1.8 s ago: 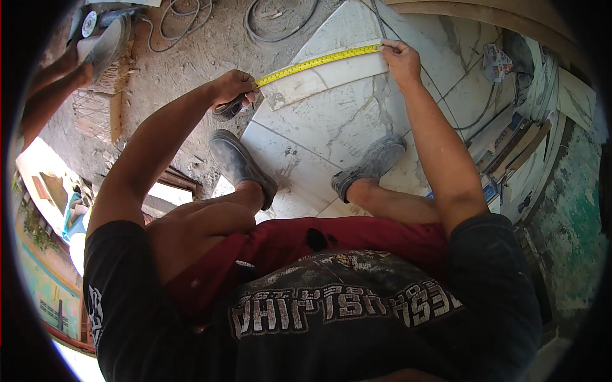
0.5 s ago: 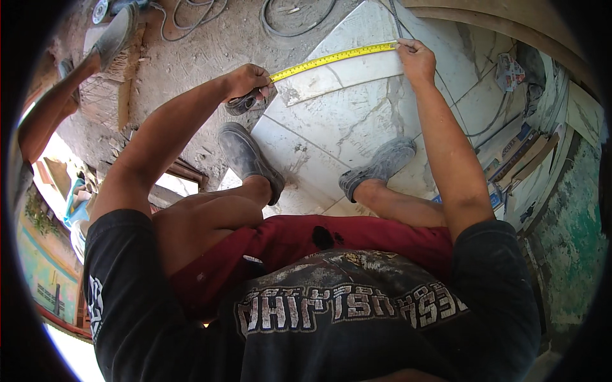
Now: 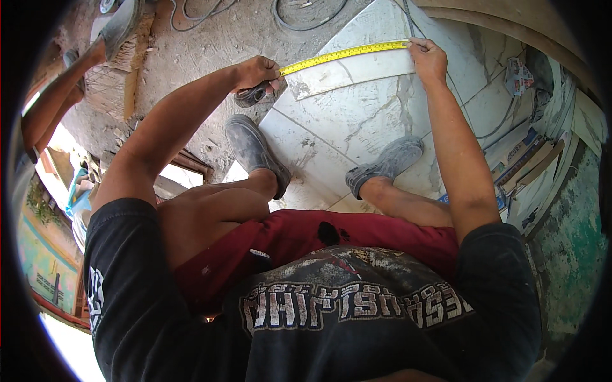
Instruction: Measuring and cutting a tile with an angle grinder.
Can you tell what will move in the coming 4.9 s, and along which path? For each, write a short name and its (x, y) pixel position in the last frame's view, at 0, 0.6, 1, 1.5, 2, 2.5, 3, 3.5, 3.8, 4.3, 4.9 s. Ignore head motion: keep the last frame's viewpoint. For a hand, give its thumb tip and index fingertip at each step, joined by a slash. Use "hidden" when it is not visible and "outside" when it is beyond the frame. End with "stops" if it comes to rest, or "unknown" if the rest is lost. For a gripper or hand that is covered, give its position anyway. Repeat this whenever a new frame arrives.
yellow tape measure: (252, 95) (252, 94) (253, 94) (250, 95) (251, 96) (251, 97) (251, 102) (207, 107) (232, 114) (288, 96) (301, 97)
left hand: (280, 76)/(278, 82) (280, 76)/(279, 83) (281, 77)/(280, 82) (278, 77)/(277, 83) (279, 78)/(278, 84) (276, 79)/(276, 85) (276, 79)/(274, 87) (237, 67)/(238, 75) (253, 81)/(257, 86) (299, 69)/(301, 71) (305, 72)/(304, 73)
right hand: (409, 45)/(410, 42) (409, 45)/(410, 42) (411, 46)/(412, 42) (408, 44)/(409, 42) (407, 43)/(409, 41) (408, 44)/(408, 43) (405, 43)/(404, 42) (411, 50)/(411, 46) (416, 60)/(416, 60) (407, 70)/(418, 59) (403, 66)/(416, 57)

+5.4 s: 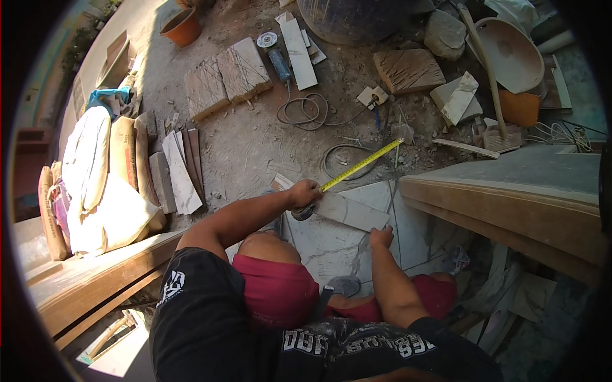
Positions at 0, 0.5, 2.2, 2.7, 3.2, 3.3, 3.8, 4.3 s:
yellow tape measure: (304, 210) (259, 152) (199, 101) (197, 97) (199, 106) (203, 107) (220, 98) (210, 104)
white marble-pattern tile strip: (351, 212) (328, 162) (224, 33) (224, 33) (224, 33) (224, 33) (224, 33) (243, 50)
blue angle grinder: (276, 60) (276, 60) (271, 48) (284, 41) (337, 69) (336, 71) (325, 62) (294, 41)
left hand: (321, 193)/(319, 198) (282, 125)/(282, 130) (199, 84)/(202, 86) (202, 80)/(204, 83) (199, 89)/(203, 92) (202, 90)/(205, 93) (220, 82)/(223, 86) (218, 89)/(219, 94)
right hand: (374, 230)/(388, 227) (363, 185)/(365, 177) (277, 72)/(289, 60) (291, 69)/(305, 62) (340, 99)/(360, 98) (341, 99)/(361, 99) (341, 90)/(360, 89) (290, 56)/(298, 55)

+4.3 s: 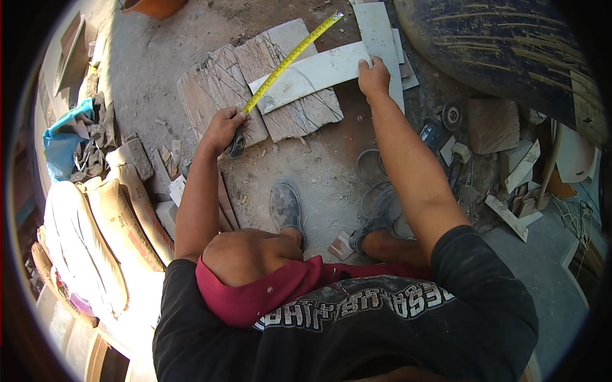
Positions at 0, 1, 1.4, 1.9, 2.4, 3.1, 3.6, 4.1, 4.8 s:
yellow tape measure: (235, 143) (224, 128) (215, 120) (218, 115) (217, 111) (221, 112) (203, 128) (204, 122) (204, 122)
white marble-pattern tile strip: (311, 74) (301, 80) (301, 80) (301, 80) (301, 80) (301, 80) (282, 89) stops
left hand: (243, 114)/(246, 121) (245, 104)/(243, 111) (239, 99)/(236, 105) (239, 96)/(238, 101) (237, 95)/(236, 100) (238, 95)/(235, 99) (221, 106)/(220, 110) stops
right hand: (362, 61)/(370, 58) (363, 54)/(366, 52) (356, 50)/(358, 50) (356, 50)/(359, 45) (356, 50)/(359, 44) (356, 51)/(358, 47) (339, 61)/(342, 55) stops

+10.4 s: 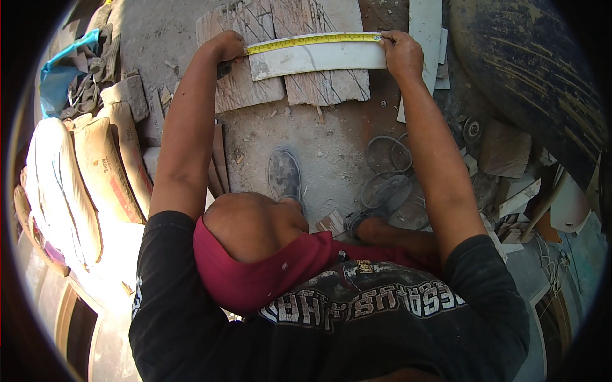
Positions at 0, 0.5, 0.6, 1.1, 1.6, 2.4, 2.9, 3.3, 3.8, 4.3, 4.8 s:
left hand: (241, 53)/(238, 55) (240, 52)/(238, 55) (239, 53)/(237, 55) (240, 55)/(240, 56) (240, 54)/(239, 56) (241, 54)/(239, 56) (239, 55)/(239, 57) (240, 55)/(239, 57) (238, 59)/(241, 57) (240, 64)/(241, 61) (241, 67)/(240, 68)

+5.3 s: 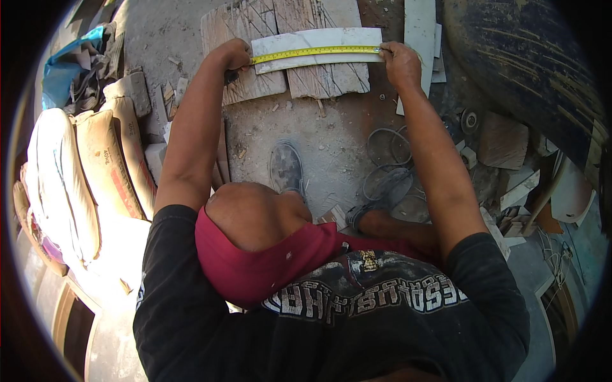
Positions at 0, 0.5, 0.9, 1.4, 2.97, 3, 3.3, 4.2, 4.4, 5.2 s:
yellow tape measure: (231, 76) (233, 79) (231, 82) (231, 86) (216, 114) (220, 120) (256, 172) (303, 151) (318, 146) hidden
blue angle grinder: (456, 127) (456, 127) (456, 127) (456, 127) (456, 127) (456, 127) (456, 127) (456, 127) (456, 130) (479, 136)
left hand: (247, 63)/(247, 66) (247, 65)/(247, 68) (248, 71)/(246, 71) (247, 74)/(244, 73) (232, 86)/(233, 88) (239, 96)/(240, 98) (273, 157)/(274, 160) (316, 123)/(313, 119) (322, 126)/(318, 121) (417, 160)/(409, 145)

